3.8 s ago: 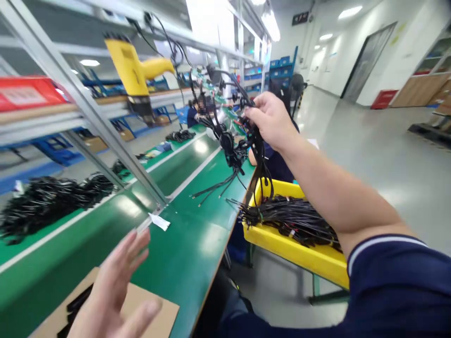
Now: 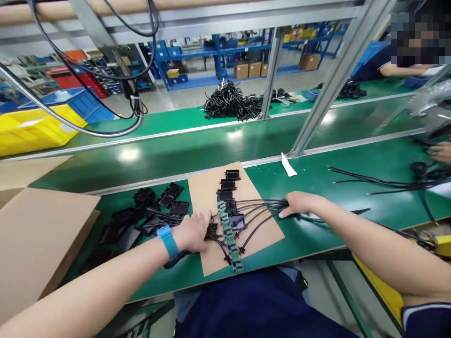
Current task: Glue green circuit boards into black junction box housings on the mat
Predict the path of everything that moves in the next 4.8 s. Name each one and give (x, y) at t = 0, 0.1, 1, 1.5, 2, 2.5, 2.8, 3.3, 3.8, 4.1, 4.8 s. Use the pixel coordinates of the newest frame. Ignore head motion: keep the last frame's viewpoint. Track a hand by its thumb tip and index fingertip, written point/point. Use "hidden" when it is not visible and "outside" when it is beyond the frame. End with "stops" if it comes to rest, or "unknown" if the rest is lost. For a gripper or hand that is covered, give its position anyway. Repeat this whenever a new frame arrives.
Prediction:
round green circuit board with cables: (221, 207) (221, 207) (229, 201) (231, 169) (228, 173) stops
round green circuit board with cables: (225, 221) (224, 221) (231, 211) (231, 211) (231, 211) (226, 201) (226, 193) (225, 187) stops
round green circuit board with cables: (229, 237) (228, 237) (232, 224) (232, 224) (232, 224) (229, 214) (230, 203) (228, 205) (231, 210) (230, 211) (223, 197)
round green circuit board with cables: (233, 252) (232, 253) (233, 240) (233, 240) (233, 240) (232, 232) (234, 214) (230, 214) (234, 223) stops
round green circuit board with cables: (237, 267) (236, 269) (235, 260) (235, 260) (235, 260) (237, 253) (239, 227) (233, 227) (233, 227) (240, 236) (241, 235)
left hand: (207, 240)/(211, 215) (217, 230)/(214, 210) (230, 206)/(227, 207) (233, 173)/(233, 168) (230, 182)/(228, 176) (230, 200)/(226, 197) (228, 194)/(225, 191) (225, 185)/(228, 181) (232, 213)/(229, 205) (231, 212)/(228, 209) (222, 197)/(223, 191)
right hand: (280, 215)/(291, 209) (282, 212)/(288, 205) (253, 202)/(254, 206) (251, 174)/(253, 174) (241, 193)/(240, 188) (248, 193)/(256, 196) (240, 186)/(250, 188) (244, 184)/(247, 188) (237, 227)/(235, 210) stops

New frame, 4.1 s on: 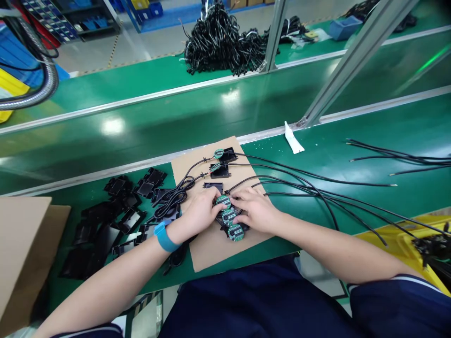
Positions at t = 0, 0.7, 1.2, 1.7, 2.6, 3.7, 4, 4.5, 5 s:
round green circuit board with cables: (223, 203) (214, 185) stops
left hand: (224, 205)/(220, 201) (214, 186)/(214, 178) (202, 228)/(201, 228) (220, 218)/(219, 214) (224, 206)/(222, 199) (173, 258)/(176, 245) (171, 244)/(173, 240) (184, 251)/(183, 251) (180, 247)/(184, 231)
right hand: (233, 222)/(227, 204) (233, 222)/(228, 201) (234, 221)/(228, 202) (234, 222)/(228, 201) (239, 215)/(235, 199) (241, 241)/(230, 226) (241, 240)/(230, 225) stops

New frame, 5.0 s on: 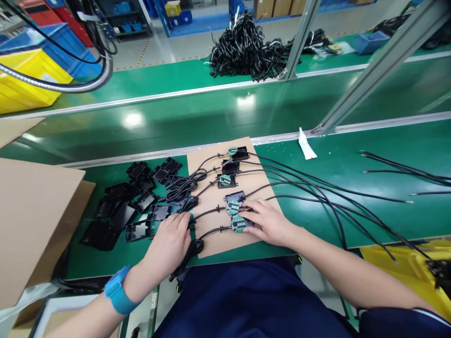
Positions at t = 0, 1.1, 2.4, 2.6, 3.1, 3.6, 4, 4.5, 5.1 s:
white glue tube: (306, 146) (302, 136) (253, 146) (244, 114) (228, 129) (225, 133) (229, 133) (223, 138) (224, 139)
left hand: (188, 231)/(194, 217) (237, 194)/(239, 192) (241, 151)/(242, 167) (220, 150)/(217, 149) (222, 155)/(221, 157) stops
right hand: (245, 231)/(239, 216) (297, 146)/(297, 147) (245, 142)/(241, 138) (232, 123)/(236, 127) (225, 135)/(229, 138) (224, 138)/(228, 141) (228, 137)/(232, 141) (221, 142)/(223, 146) (223, 141)/(224, 146)

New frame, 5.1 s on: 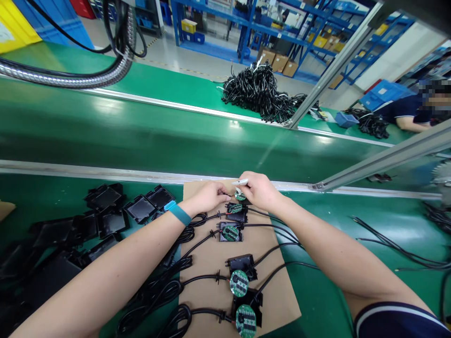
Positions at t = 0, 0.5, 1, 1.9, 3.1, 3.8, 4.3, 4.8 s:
white glue tube: (241, 183) (246, 187) (265, 177) (230, 188) (225, 195) (231, 193) (242, 185) (301, 218)
left hand: (230, 198)/(228, 199) (230, 198)/(228, 199) (226, 209)/(220, 210) (223, 218)/(220, 216) (223, 219)/(221, 216) (223, 218)/(221, 215) (225, 216)/(222, 212) (222, 237)/(219, 237)
right hand: (239, 185)/(238, 191) (245, 188)/(242, 193) (251, 182)/(253, 187) (229, 194)/(232, 196) (225, 199)/(223, 201) (232, 198)/(229, 199) (242, 192)/(244, 192) (287, 223)/(281, 221)

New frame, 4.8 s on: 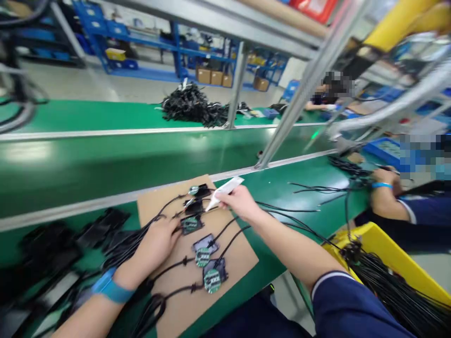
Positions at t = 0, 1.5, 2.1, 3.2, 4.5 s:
round green circuit board with cables: (189, 224) (189, 231) (186, 232) (186, 233) (183, 238)
white glue tube: (225, 191) (186, 224) (177, 230) (187, 226) (203, 251)
left hand: (179, 232)/(179, 233) (178, 239)/(181, 239) (177, 239)/(181, 237) (177, 238)/(181, 239) (178, 268)/(181, 271)
right hand: (213, 196)/(215, 199) (188, 224)/(187, 230) (178, 230)/(179, 236) (187, 228)/(187, 233) (204, 252)/(201, 261)

